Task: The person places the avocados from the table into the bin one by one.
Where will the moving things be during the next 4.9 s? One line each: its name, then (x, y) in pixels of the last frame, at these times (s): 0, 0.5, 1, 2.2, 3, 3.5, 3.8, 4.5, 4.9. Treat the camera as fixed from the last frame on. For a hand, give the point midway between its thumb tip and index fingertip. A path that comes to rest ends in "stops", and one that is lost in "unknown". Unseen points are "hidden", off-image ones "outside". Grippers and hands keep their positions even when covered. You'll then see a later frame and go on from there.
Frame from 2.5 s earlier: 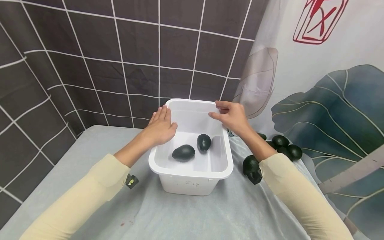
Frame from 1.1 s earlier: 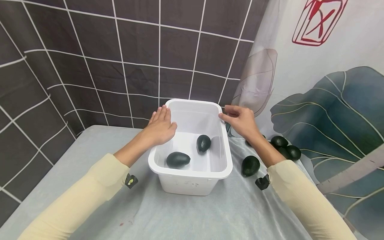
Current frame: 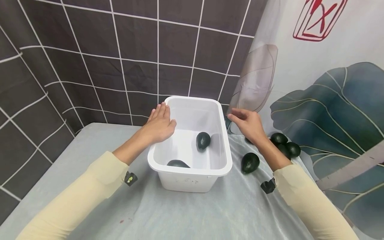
right hand: (233, 112) (236, 117) (239, 122) (242, 141) (247, 152) (252, 156) (253, 158) (254, 158) (252, 155)

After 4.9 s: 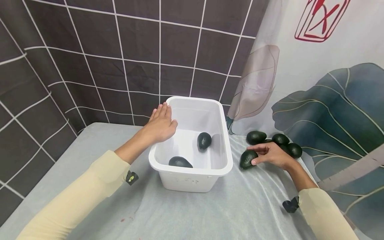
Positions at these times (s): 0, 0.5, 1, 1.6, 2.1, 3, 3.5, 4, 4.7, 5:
dark green avocado: (248, 159) (247, 154) (246, 147) (244, 140) (244, 136) (244, 129) (241, 126) (243, 123) (242, 119) (240, 117)
right hand: (253, 156) (252, 150) (251, 143) (250, 137) (250, 133) (251, 125) (248, 122) (250, 120) (250, 116) (248, 113)

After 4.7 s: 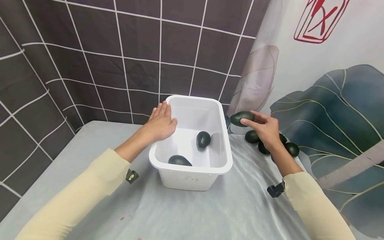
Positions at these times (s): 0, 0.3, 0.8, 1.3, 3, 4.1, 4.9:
dark green avocado: (242, 119) (239, 117) (238, 112) (237, 109) (225, 105) (216, 104) (210, 104)
right hand: (250, 115) (248, 113) (245, 109) (245, 106) (232, 101) (222, 99) (215, 99)

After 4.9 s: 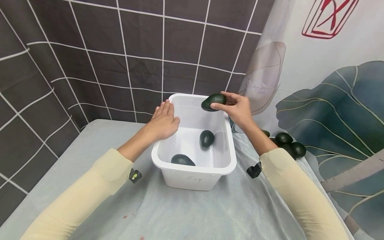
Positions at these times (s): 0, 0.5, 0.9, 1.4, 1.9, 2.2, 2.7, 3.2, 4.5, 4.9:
dark green avocado: (214, 103) (212, 108) (202, 130) stops
right hand: (219, 98) (218, 99) (220, 100) (222, 99) (225, 100) (226, 101) (229, 104) (233, 108) (244, 117) (252, 119)

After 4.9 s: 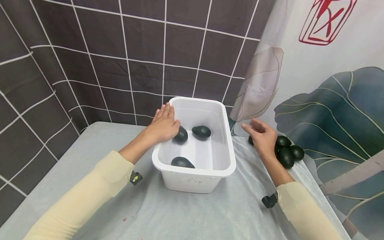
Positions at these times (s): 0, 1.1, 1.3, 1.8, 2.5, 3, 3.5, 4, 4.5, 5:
right hand: (251, 122) (264, 128) (268, 129) (276, 133) (289, 140) (294, 145) (293, 150) (292, 155) stops

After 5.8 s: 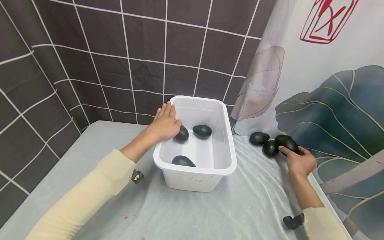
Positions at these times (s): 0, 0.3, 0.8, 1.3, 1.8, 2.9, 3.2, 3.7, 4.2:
dark green avocado: (289, 145) (290, 142) (290, 139) (288, 134) (282, 129) (267, 121) (263, 118) (260, 116) (258, 113)
right hand: (294, 146) (295, 144) (296, 140) (294, 135) (287, 129) (272, 120) (268, 118) (263, 116) (261, 114)

